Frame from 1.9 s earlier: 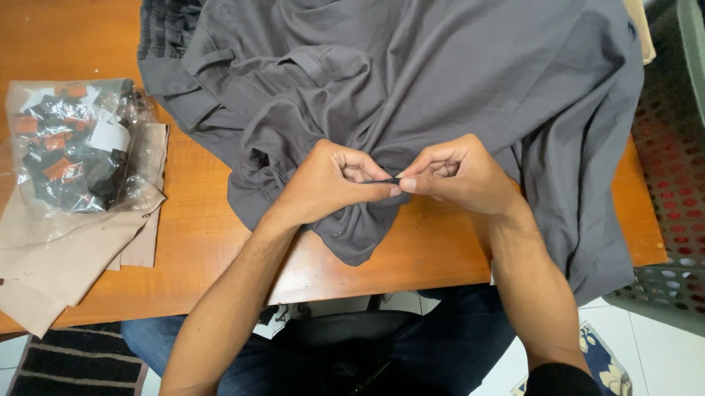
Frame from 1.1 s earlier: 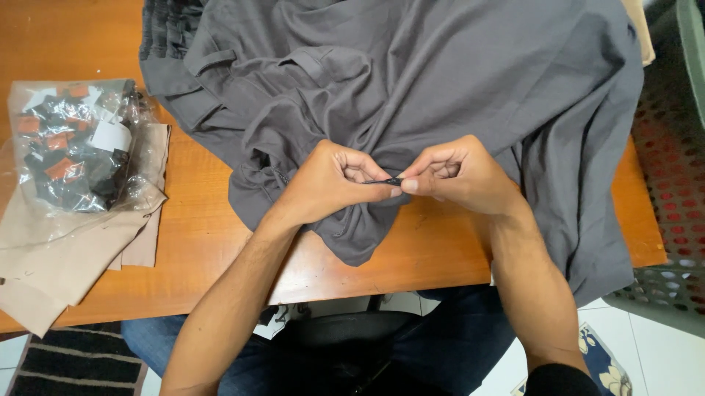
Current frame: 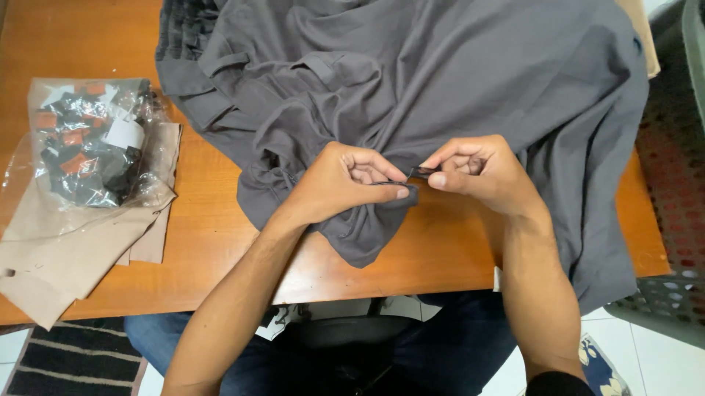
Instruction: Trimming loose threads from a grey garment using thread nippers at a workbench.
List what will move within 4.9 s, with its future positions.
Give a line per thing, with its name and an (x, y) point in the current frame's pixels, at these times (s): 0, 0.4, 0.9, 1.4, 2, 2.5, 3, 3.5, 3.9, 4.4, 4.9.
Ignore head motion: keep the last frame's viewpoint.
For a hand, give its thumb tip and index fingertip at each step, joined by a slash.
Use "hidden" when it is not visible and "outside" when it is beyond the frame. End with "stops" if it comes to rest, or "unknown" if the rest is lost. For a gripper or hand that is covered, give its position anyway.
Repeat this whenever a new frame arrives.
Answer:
black thread nippers: (439, 173) (445, 171) (441, 173) (433, 170) (431, 172) (431, 173) (433, 172) (435, 171) (432, 172) (443, 171) (458, 154)
left hand: (398, 196)/(402, 178) (394, 179)/(398, 174) (393, 172)/(398, 169) (393, 171)/(396, 162) (396, 169)/(399, 161) (394, 169)/(398, 161) (393, 172)/(398, 162) (396, 171)/(401, 161) (396, 172)/(401, 163) (396, 170)/(400, 162) (400, 258)/(395, 246)
right hand: (431, 180)/(428, 165) (432, 180)/(428, 169) (427, 183)/(420, 176) (422, 183)/(416, 173) (419, 185)/(416, 178) (418, 184)/(414, 179) (421, 183)/(417, 180) (421, 182)/(417, 180) (421, 183)/(417, 181) (432, 173)/(423, 173) (448, 150)/(437, 150)

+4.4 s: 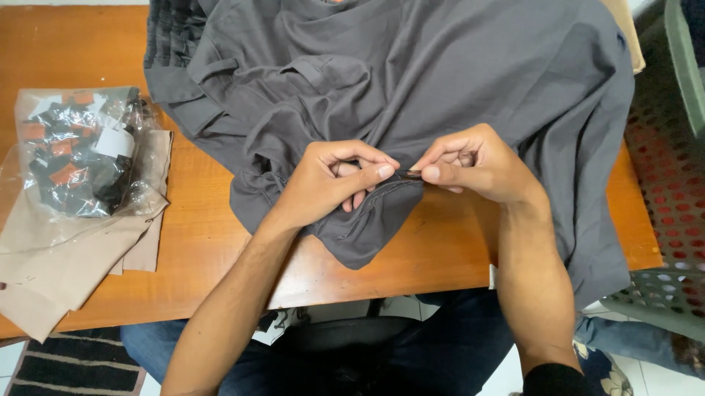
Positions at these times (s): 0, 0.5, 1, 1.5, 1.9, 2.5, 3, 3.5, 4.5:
black thread nippers: (434, 171) (449, 154) (449, 164) (431, 147) (427, 149) (428, 158) (427, 162) (432, 158) (422, 186)
left hand: (387, 171)/(391, 163) (392, 259)/(386, 247) (413, 234)/(401, 193) (348, 161)/(353, 153) (371, 153)/(374, 143) (380, 165)/(389, 158) (388, 173)/(390, 159) (383, 184)/(387, 173) (381, 184)/(387, 171)
right hand: (423, 172)/(414, 173) (439, 149)/(428, 149) (427, 194)/(420, 168) (403, 156)/(402, 134) (402, 155)/(404, 145) (400, 164)/(402, 152) (398, 166)/(401, 156) (422, 161)/(413, 149) (404, 185)/(409, 177)

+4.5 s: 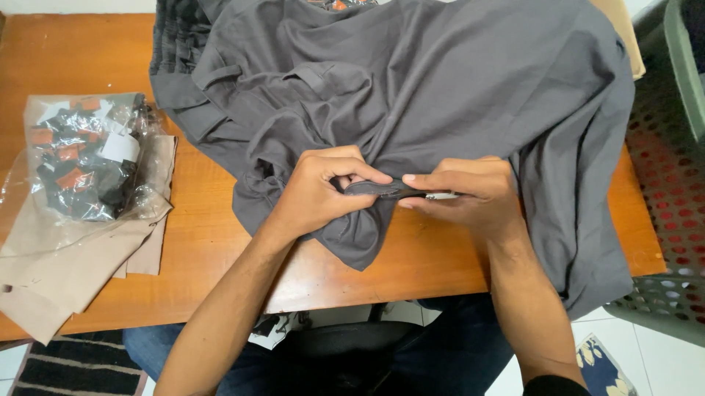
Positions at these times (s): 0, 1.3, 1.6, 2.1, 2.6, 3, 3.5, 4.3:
black thread nippers: (423, 194) (410, 197) (409, 198) (408, 197) (410, 196) (416, 193) (443, 169) (457, 169)
left hand: (382, 191)/(388, 178) (382, 191)/(388, 181) (381, 194)/(388, 181) (379, 194)/(389, 181) (383, 211)/(395, 179) (373, 197)/(373, 180) (366, 191)/(374, 182) (383, 193)/(385, 190)
right hand: (404, 193)/(409, 184) (395, 195)/(398, 190) (394, 195)/(397, 188) (390, 195)/(394, 192) (396, 197)/(400, 188) (402, 192)/(406, 182) (411, 175)/(419, 175) (422, 175)/(434, 182)

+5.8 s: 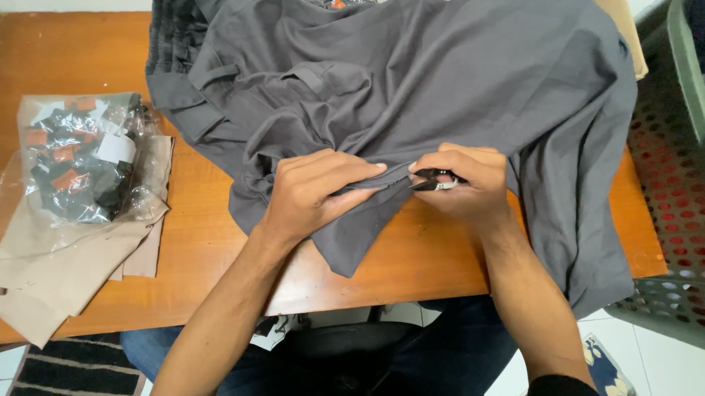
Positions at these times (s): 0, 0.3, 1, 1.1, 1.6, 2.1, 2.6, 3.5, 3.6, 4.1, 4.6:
black thread nippers: (436, 181) (434, 181) (426, 180) (426, 180) (430, 170) (432, 171) (436, 172) (436, 183) (437, 182) (429, 162) (417, 166)
left hand: (375, 180)/(382, 174) (370, 175)/(380, 175) (374, 174)/(380, 171) (371, 173)/(377, 169) (363, 168)/(370, 158) (361, 164)/(369, 157) (370, 173)/(378, 169) (370, 172)/(381, 168) (371, 171)/(384, 169) (376, 174)/(380, 164) (374, 189)/(376, 183)
right hand: (407, 166)/(418, 175) (402, 170)/(416, 175) (397, 173)/(404, 175) (397, 173)/(403, 172) (402, 163)/(409, 160) (403, 165)/(406, 159) (410, 164)/(409, 161) (405, 165)/(405, 166) (403, 166)/(405, 167) (397, 170)/(399, 168) (421, 154)/(399, 160)

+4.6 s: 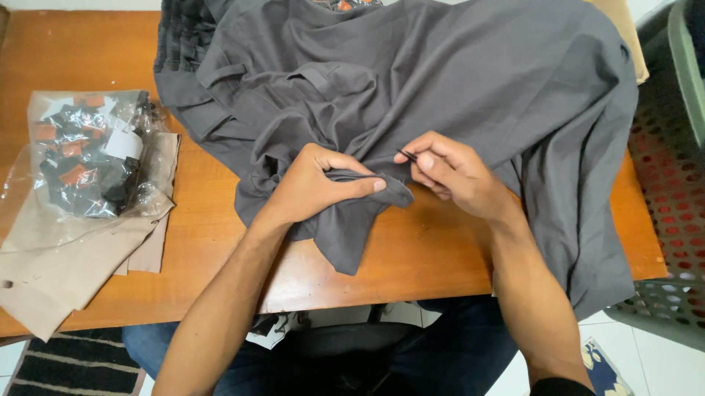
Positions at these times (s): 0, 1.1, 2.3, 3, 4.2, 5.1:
black thread nippers: (422, 164) (416, 172) (416, 170) (414, 172) (412, 173) (407, 174)
right hand: (426, 152)/(403, 158) (397, 170)/(392, 184) (397, 168)/(391, 183) (395, 172)/(387, 180) (393, 173)/(384, 176) (391, 176)/(384, 178)

